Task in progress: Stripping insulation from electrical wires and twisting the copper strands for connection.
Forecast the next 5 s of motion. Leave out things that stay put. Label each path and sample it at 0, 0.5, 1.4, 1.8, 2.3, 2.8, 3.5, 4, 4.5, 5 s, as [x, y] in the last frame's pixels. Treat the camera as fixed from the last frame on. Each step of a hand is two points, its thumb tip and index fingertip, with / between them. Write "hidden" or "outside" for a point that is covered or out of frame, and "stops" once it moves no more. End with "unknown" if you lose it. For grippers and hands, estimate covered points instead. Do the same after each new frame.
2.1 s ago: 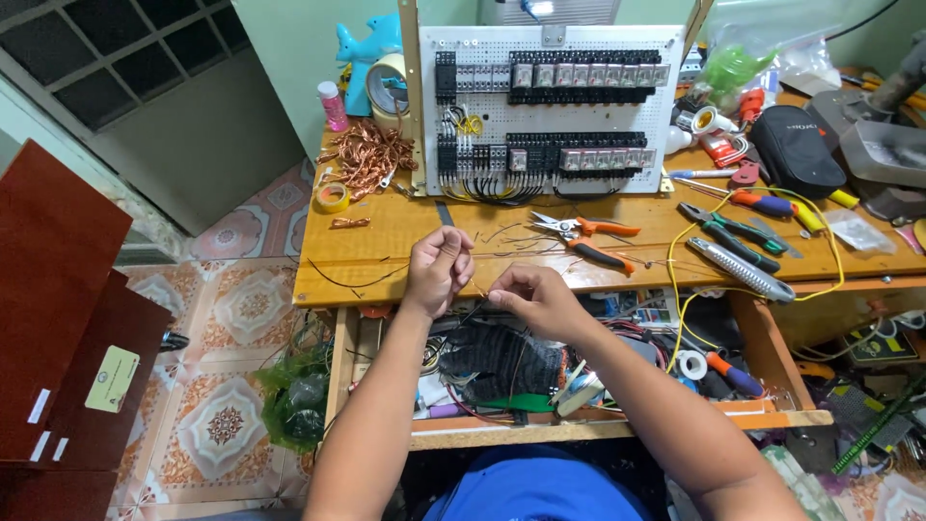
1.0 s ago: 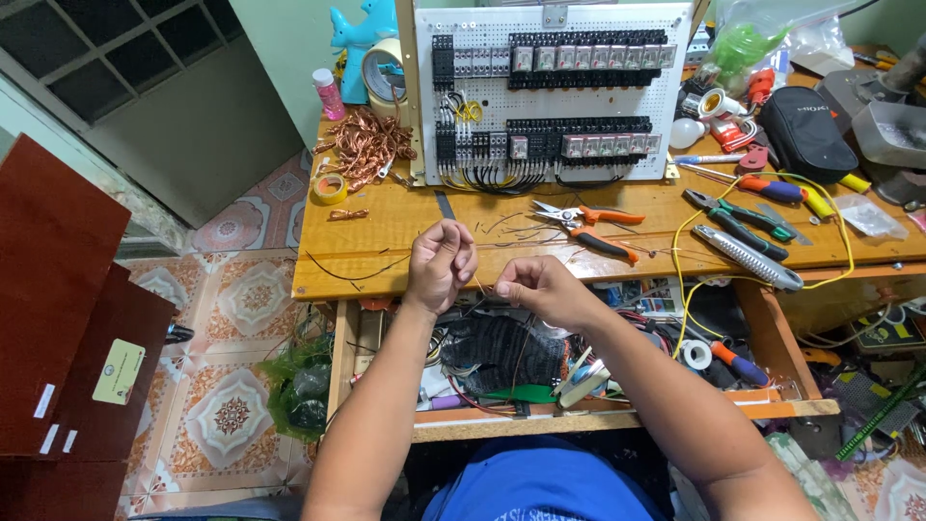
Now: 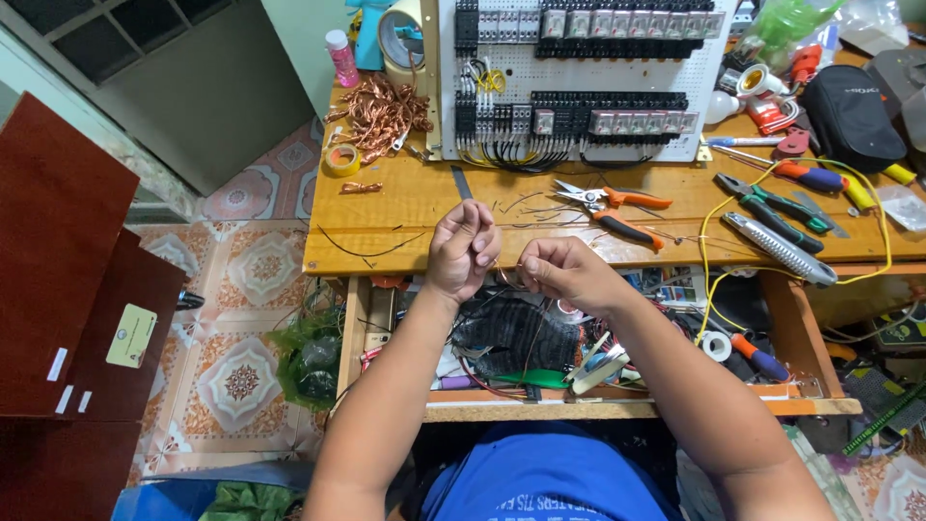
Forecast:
small bundle of copper strands: [491, 260] [492, 262] [478, 239] [487, 242] [490, 246] [489, 244] [490, 254] [483, 242] stops
left hand: [471, 203]/[487, 220] [477, 204]/[493, 223] [456, 188]/[472, 205] [475, 194]/[490, 213] [483, 197]/[496, 217] [480, 197]/[493, 217] [475, 195]/[486, 216] [469, 193]/[482, 212] [463, 190]/[479, 204] [474, 195]/[488, 209]
right hand: [521, 260]/[525, 274] [517, 263]/[516, 266] [552, 248]/[545, 268] [525, 267]/[525, 253] [511, 283]/[508, 269] [513, 263]/[509, 257] [513, 287]/[509, 289] [516, 302]/[511, 303] [595, 204]/[592, 185] [506, 280]/[506, 273]

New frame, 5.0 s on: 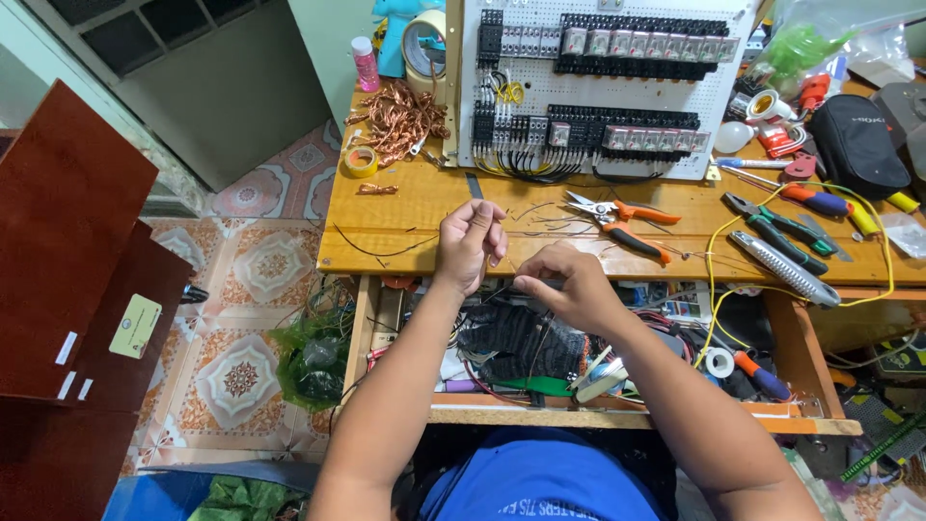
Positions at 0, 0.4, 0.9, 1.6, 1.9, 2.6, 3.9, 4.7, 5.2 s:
black wire with exposed copper strands: [511, 282] [516, 274] [518, 274] [511, 281] [518, 274] [510, 283] [511, 278] [519, 272] [527, 266]
right hand: [517, 283]/[517, 277] [521, 274]/[515, 277] [543, 291]/[542, 302] [517, 286]/[514, 277] [524, 276]/[524, 273] [521, 289]/[521, 296] [519, 286]/[520, 275] [526, 271]/[523, 272] [560, 257]/[555, 265]

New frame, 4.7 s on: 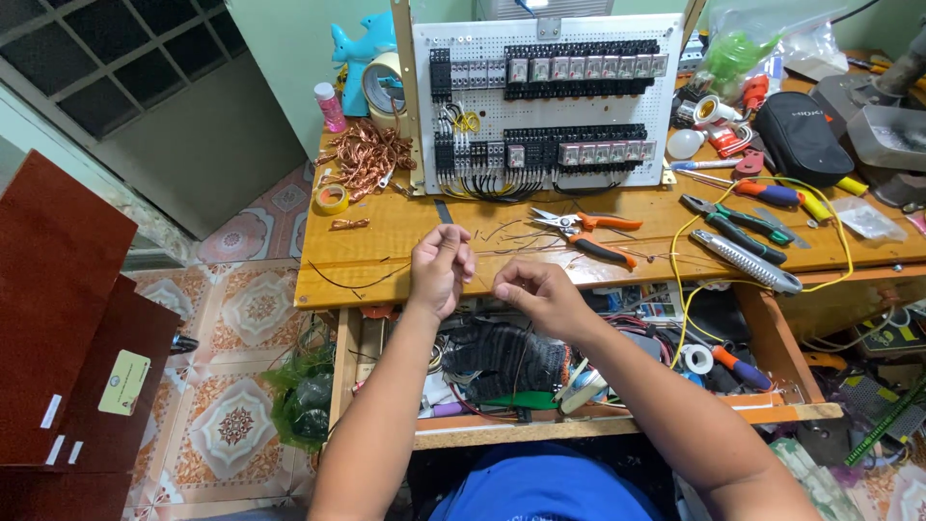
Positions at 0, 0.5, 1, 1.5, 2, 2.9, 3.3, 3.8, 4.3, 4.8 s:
black wire with exposed copper strands: [489, 292] [495, 285] [497, 278] [495, 286] [489, 307] [506, 300] [510, 288] [525, 281] [526, 282] [526, 268]
small bundle of copper strands: [464, 263] [460, 259] [458, 256] [474, 269] [458, 266] [423, 245] [431, 240] [381, 185] [364, 162] hidden
left hand: [454, 224]/[467, 235] [443, 221]/[457, 232] [440, 220]/[454, 230] [466, 234]/[478, 246] [440, 225]/[452, 230] [410, 214]/[415, 217] [430, 218]/[436, 218] [386, 173]/[389, 173] [373, 171]/[362, 155] [515, 269]/[519, 265]
right hand: [495, 290]/[493, 291] [523, 274]/[520, 282] [573, 237]/[569, 242] [513, 274]/[495, 259] [488, 315]/[488, 314] [505, 299]/[504, 297] [507, 290]/[506, 289] [521, 268]/[516, 264] [528, 261]/[526, 259] [545, 237]/[546, 236]

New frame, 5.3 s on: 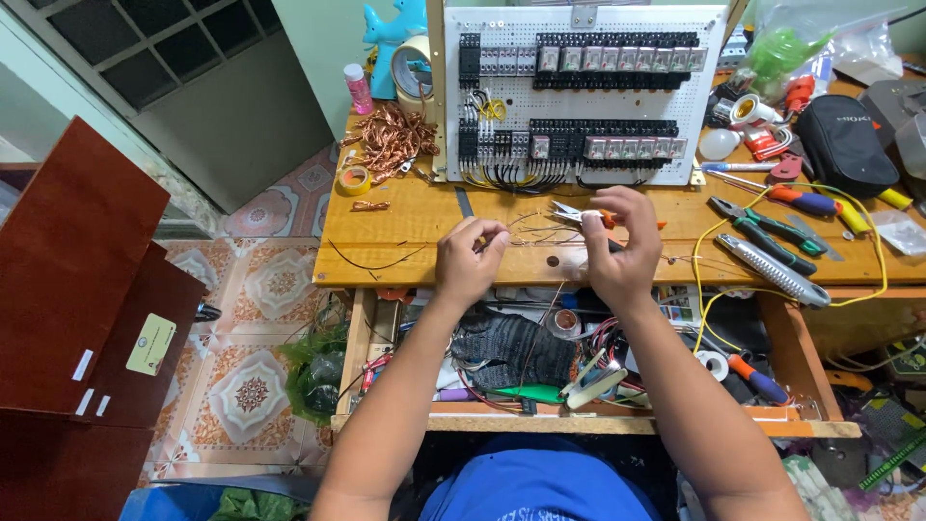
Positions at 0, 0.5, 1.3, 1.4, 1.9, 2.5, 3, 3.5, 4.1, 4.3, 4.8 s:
black wire with exposed copper strands: [496, 240] [513, 255] [516, 237] [515, 237] [501, 246] [509, 261] [502, 271] [492, 271] stops
left hand: [504, 234]/[505, 231] [524, 254]/[524, 228] [501, 239]/[506, 234] [499, 238]/[502, 231] [514, 252]/[505, 239] [503, 243]/[502, 240] [510, 252]/[510, 237] [489, 231]/[489, 223] [481, 226]/[478, 215] [475, 223]/[473, 214] [486, 226]/[479, 217]
right hand: [588, 211]/[590, 199] [533, 259]/[528, 228] [548, 239]/[553, 242] [555, 232]/[559, 234] [571, 233]/[566, 218] [526, 259]/[529, 253] [501, 285]/[513, 290] [498, 283]/[510, 295] [501, 281]/[514, 297] [502, 281]/[515, 296] [499, 283]/[499, 293]

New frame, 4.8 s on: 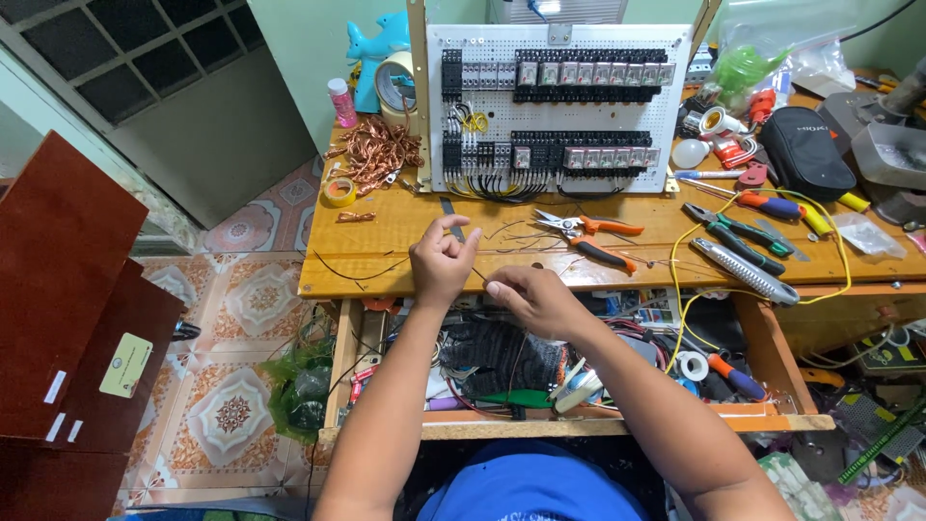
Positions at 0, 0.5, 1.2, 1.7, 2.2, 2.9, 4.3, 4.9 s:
black wire with exposed copper strands: [480, 275] [482, 276] [486, 278] [492, 279] [503, 280] [478, 260] [469, 228] [490, 243]
left hand: [475, 232]/[468, 224] [471, 231]/[467, 226] [467, 231]/[464, 223] [464, 225]/[454, 215] [466, 227]/[455, 216] [461, 220]/[458, 220] [478, 235]/[467, 237] [496, 252]/[487, 244]
right hand: [490, 287]/[490, 297] [491, 285]/[493, 302] [506, 294]/[509, 308] [531, 308]/[535, 329] [602, 327]/[606, 350] [548, 216]/[551, 212] [392, 205]/[390, 192] [424, 188]/[423, 172]

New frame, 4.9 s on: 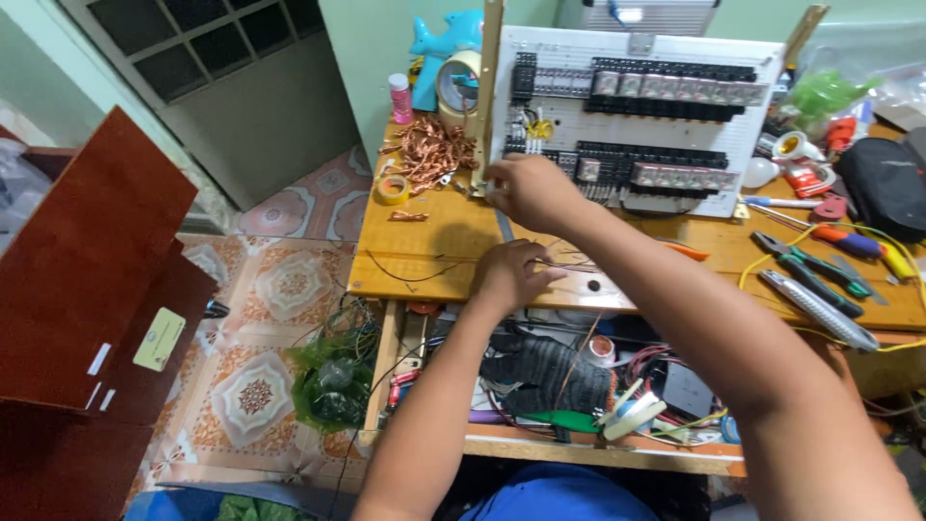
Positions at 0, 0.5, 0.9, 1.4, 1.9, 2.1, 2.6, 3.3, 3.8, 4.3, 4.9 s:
black wire with exposed copper strands: [553, 265] [551, 254] [549, 245] [546, 232] [546, 221] [550, 221] [557, 226] [564, 238] stops
orange-handled snips: [666, 252] [666, 252] [666, 252] [666, 252] [659, 258] [679, 246] [856, 221] [825, 226] stops
left hand: [560, 275]/[549, 265] [547, 261]/[509, 278] [536, 274]/[526, 274] [535, 241]/[531, 249] [524, 230]/[526, 247] [528, 233]/[528, 249] [536, 239]/[530, 254] [545, 244]/[536, 254] stops
right hand: [488, 201]/[488, 184] [454, 170]/[460, 163] [370, 154]/[368, 141] [551, 146]/[547, 131] [683, 290]/[683, 247] [707, 273]/[707, 248] [888, 227]/[888, 222] [825, 251]/[839, 235] [738, 278]/[754, 274] [763, 306]/[775, 299] [757, 336]/[762, 323]

